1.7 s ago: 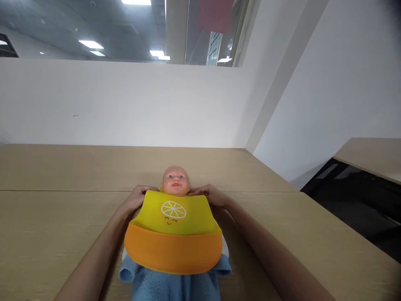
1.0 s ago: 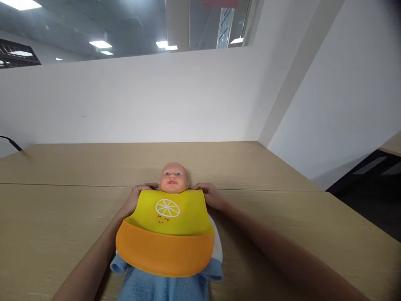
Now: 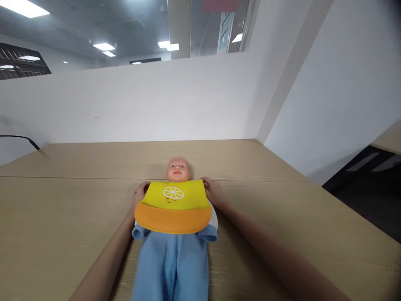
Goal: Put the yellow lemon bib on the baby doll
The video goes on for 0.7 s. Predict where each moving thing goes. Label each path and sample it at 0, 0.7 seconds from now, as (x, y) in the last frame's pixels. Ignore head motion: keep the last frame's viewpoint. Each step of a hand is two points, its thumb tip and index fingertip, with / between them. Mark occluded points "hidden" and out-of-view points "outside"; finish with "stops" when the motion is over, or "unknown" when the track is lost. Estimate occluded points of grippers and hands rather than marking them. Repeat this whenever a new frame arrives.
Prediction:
left hand: (153, 194)/(155, 186) outside
right hand: (201, 187)/(198, 183) (210, 209)/(210, 204)

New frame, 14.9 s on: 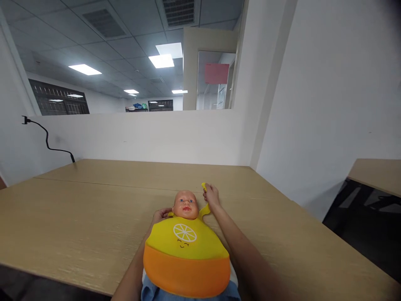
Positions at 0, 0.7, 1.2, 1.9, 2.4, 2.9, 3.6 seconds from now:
yellow lemon bib with orange pocket: (185, 249) (184, 248) (182, 248) (233, 208) (235, 206) stops
right hand: (205, 183)/(207, 188) (176, 202)/(172, 198) (169, 210)/(166, 207) (274, 161)/(283, 161) (248, 193)/(247, 192) (247, 200)/(248, 200) (243, 204)/(239, 197)

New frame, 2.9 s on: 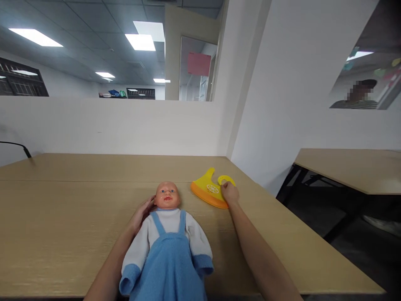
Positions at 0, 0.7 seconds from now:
right hand: (223, 186)/(224, 186) (219, 190)/(216, 184)

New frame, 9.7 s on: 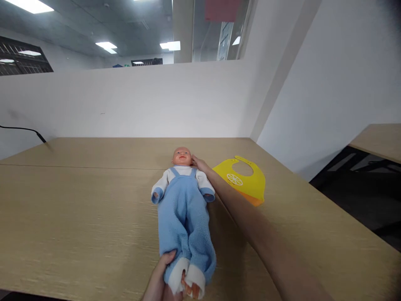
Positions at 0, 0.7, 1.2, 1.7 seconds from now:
left hand: (178, 250)/(183, 255) outside/(162, 269) (175, 291)/(177, 264) (158, 288)/(164, 278)
right hand: (190, 155)/(186, 159) (228, 206)/(224, 199) (255, 200)/(250, 196) (255, 201)/(251, 197)

